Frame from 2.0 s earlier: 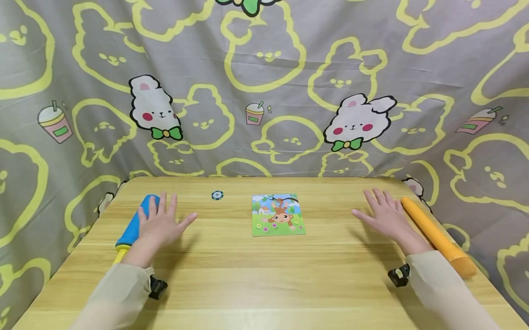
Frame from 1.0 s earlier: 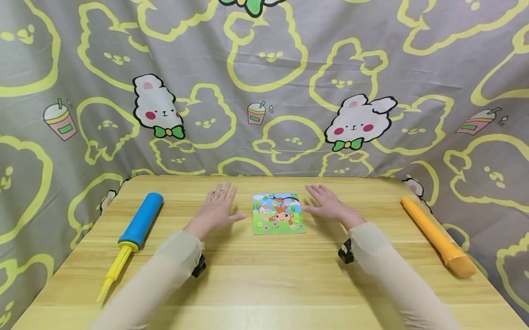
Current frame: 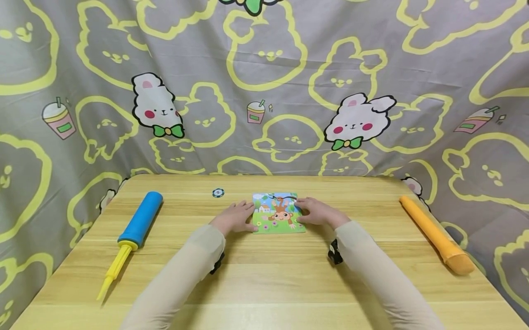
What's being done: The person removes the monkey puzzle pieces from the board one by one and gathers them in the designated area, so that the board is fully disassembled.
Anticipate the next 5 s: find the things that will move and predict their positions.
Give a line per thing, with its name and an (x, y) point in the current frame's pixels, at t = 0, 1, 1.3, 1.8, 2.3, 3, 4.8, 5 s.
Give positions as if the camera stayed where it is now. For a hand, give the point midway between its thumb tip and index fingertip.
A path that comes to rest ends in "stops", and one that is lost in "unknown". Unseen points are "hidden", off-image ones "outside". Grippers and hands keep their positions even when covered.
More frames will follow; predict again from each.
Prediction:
monkey puzzle board: (278, 213) (270, 238) (267, 248) (264, 257) stops
sky and leaf corner puzzle piece: (262, 201) (253, 223) (249, 231) (246, 239) stops
branch and monkey tail puzzle piece: (277, 199) (268, 221) (266, 229) (264, 237) stops
curved branch corner puzzle piece: (290, 200) (284, 222) (282, 230) (280, 238) hidden hidden hidden hidden
house and fence puzzle piece: (263, 212) (253, 237) (249, 247) (247, 255) stops
monkey face puzzle piece: (278, 212) (270, 237) (267, 247) (265, 255) stops
right hand: (296, 213) (291, 239) (291, 250) (290, 259) (263, 239) (248, 242) stops

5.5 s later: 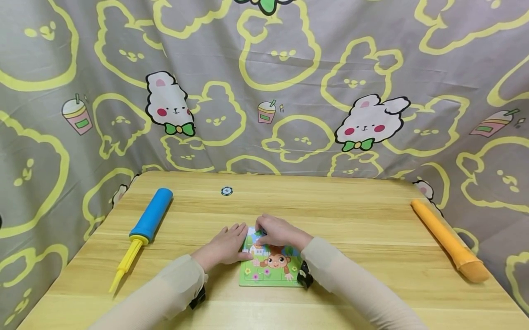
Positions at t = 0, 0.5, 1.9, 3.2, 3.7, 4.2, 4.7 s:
sky and leaf corner puzzle piece: (255, 237) (256, 236) (309, 225) (314, 226) stops
right hand: (256, 240) (254, 239) (314, 219) (312, 214) (279, 230) (263, 242) (263, 243)

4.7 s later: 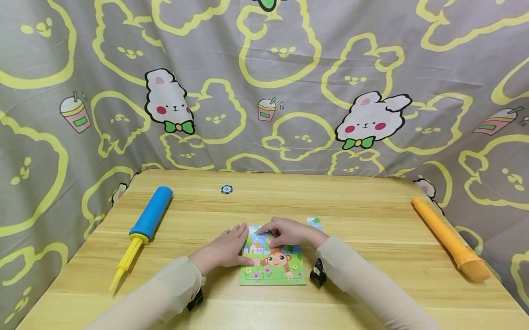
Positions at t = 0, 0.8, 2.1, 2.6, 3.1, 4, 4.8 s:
branch and monkey tail puzzle piece: (269, 234) (272, 230) (332, 219) (347, 223) (348, 224) hidden (350, 224)
right hand: (263, 241) (270, 232) (339, 214) (353, 218) (353, 220) (314, 222) (281, 243)

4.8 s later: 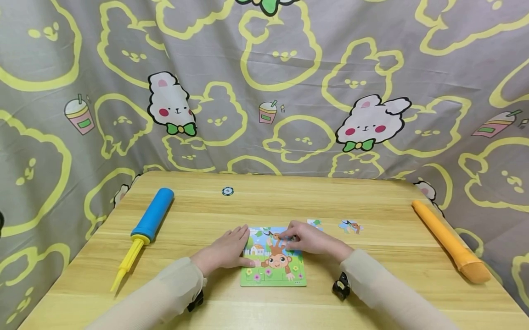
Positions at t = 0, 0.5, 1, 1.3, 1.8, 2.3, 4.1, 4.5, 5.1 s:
curved branch corner puzzle piece: hidden hidden hidden (289, 236) (290, 233) (311, 223) hidden (389, 229) (389, 229)
right hand: (282, 245) (282, 247) (282, 246) (284, 238) (288, 231) (317, 220) unknown

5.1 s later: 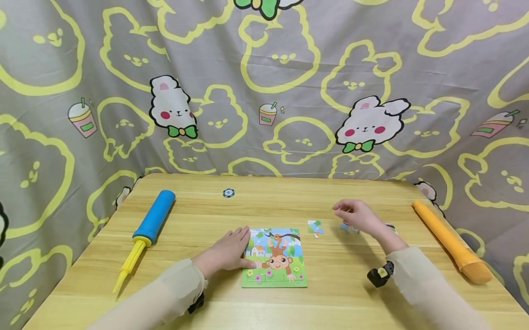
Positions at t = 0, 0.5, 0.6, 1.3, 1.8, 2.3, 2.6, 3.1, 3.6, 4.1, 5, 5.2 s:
house and fence puzzle piece: (258, 256) (258, 256) (258, 256) (258, 256) (258, 256) (257, 254) (258, 253) (257, 252) (258, 252) (261, 252) (323, 260) (326, 264)
right hand: (336, 212) (282, 244) (277, 248) (261, 260) (260, 260) (261, 257) (262, 255) (263, 251) (264, 251) (267, 248) (328, 255) (332, 258)

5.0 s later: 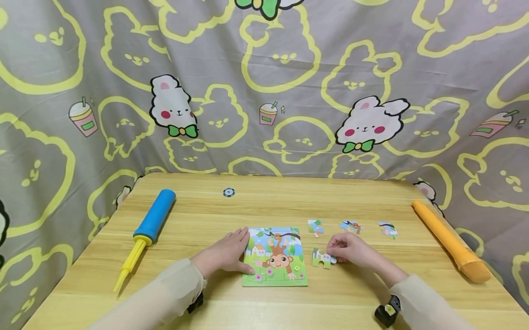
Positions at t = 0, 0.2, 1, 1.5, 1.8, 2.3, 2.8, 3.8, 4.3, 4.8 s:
monkey face puzzle piece: (275, 256) (275, 256) (275, 256) (275, 256) (275, 256) (275, 256) (277, 255) (279, 254) (297, 246) (335, 245)
right hand: (329, 254) (332, 257) (330, 256) (301, 250) (282, 251) (275, 256) (275, 257) (279, 243) (304, 237) (344, 238)

